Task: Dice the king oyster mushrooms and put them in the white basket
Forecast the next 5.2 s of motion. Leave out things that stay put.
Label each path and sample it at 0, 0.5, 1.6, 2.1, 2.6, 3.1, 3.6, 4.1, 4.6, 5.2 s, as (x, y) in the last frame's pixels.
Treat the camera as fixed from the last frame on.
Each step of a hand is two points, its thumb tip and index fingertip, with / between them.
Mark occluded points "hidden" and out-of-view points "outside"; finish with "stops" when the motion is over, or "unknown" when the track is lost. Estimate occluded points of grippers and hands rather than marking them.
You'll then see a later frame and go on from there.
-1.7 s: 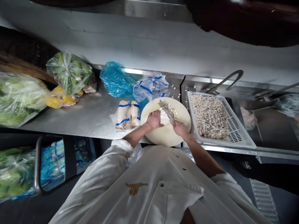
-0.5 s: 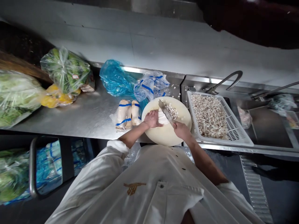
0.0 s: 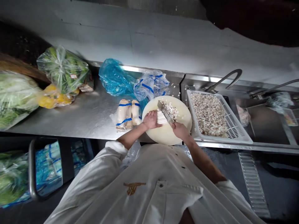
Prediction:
steel cleaver: (165, 113) (164, 113) (160, 114) (156, 115) (162, 114) (164, 117) (161, 117) (155, 117) (153, 118) (185, 113)
left hand: (162, 125)/(157, 110) (161, 125)/(156, 111) (155, 125)/(154, 116) (154, 126)/(154, 121) (161, 129)/(161, 121) (161, 130)/(161, 123) (159, 129)/(160, 125) (156, 129)/(158, 127) (154, 132)/(157, 128) (164, 134)/(166, 122)
right hand: (173, 124)/(174, 126) (171, 124)/(173, 126) (166, 126)/(167, 128) (163, 127)/(165, 128) (170, 127)/(171, 128) (172, 129)/(173, 132) (167, 128)/(168, 130) (163, 130)/(165, 131) (161, 131)/(163, 132) (185, 127)/(185, 129)

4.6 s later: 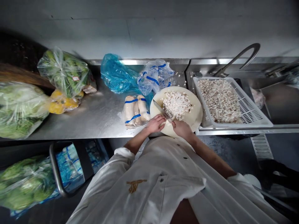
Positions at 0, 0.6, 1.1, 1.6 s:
steel cleaver: (162, 111) (196, 102) (193, 118) (198, 127)
bunch of cut white mushroom pieces: (176, 105) (177, 105) (177, 103) (193, 101)
left hand: (165, 125)/(167, 122) (175, 126)/(177, 114) (188, 117)/(190, 108) (195, 112)/(193, 107)
right hand: (172, 123)/(174, 125) (197, 117)/(197, 120) (198, 129)/(198, 135) (201, 133)/(205, 135)

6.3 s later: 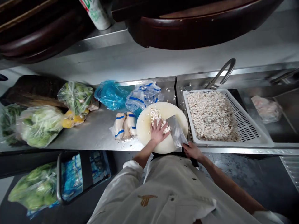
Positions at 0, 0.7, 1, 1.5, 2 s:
steel cleaver: hidden (220, 140) (262, 135) (186, 123) hidden
bunch of cut white mushroom pieces: (159, 122) (213, 118) (214, 123) (156, 117) (160, 124)
left hand: (169, 133)/(167, 123) (213, 120)/(212, 113) (216, 127)/(218, 124) (159, 133)/(152, 121) (164, 131)/(160, 117)

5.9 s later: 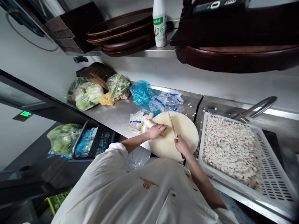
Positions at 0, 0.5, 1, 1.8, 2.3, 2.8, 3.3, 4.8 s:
steel cleaver: (172, 125) (179, 141) (179, 135) (167, 128) (169, 127) (170, 127) hidden (165, 123)
large king oyster mushroom: (154, 127) (167, 136) (170, 134) (165, 135) (165, 133) (165, 133) (164, 133) (163, 131)
left hand: (162, 136)/(168, 128) (164, 141)/(166, 131) (170, 136)/(172, 131) (166, 134)/(166, 130) (166, 133)/(167, 130) (164, 134)/(167, 130) (164, 135)/(167, 131) (165, 130)/(166, 127)
right hand: (176, 139)/(175, 139) (183, 157)/(182, 160) (182, 152)/(182, 156) (168, 143)/(170, 147) (169, 140)/(171, 144) (169, 138)/(172, 143) unknown

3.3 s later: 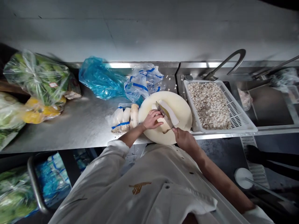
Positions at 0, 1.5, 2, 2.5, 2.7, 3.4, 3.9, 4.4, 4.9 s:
large king oyster mushroom: (162, 121) (160, 120) (161, 117) (163, 118) (163, 117) (162, 117) (163, 115) stops

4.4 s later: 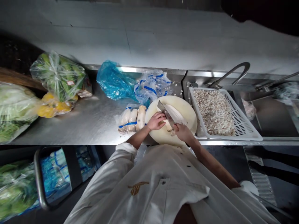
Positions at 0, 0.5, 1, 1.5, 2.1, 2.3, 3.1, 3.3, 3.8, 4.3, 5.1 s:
steel cleaver: (166, 113) (168, 116) (163, 113) (175, 105) (185, 107) (187, 112) stops
large king oyster mushroom: (170, 118) (171, 119) (170, 117) (170, 117) (175, 118) (174, 118) (174, 117) (174, 117) (175, 119) (173, 121) (175, 122)
left hand: (166, 124)/(166, 121) (166, 124)/(166, 121) (165, 123)/(164, 120) (167, 122)/(166, 120) (170, 121)/(167, 121) (170, 122)/(165, 121) (161, 129)/(158, 126) (146, 118)/(143, 114) (165, 121)/(176, 116) (162, 126)/(170, 119) (168, 127)/(174, 120)
right hand: (174, 127)/(174, 129) (176, 130)/(176, 131) (168, 125)/(168, 126) (181, 122)/(179, 126) (191, 121)/(188, 125) (194, 124)/(192, 128) (192, 128)/(191, 129) stops

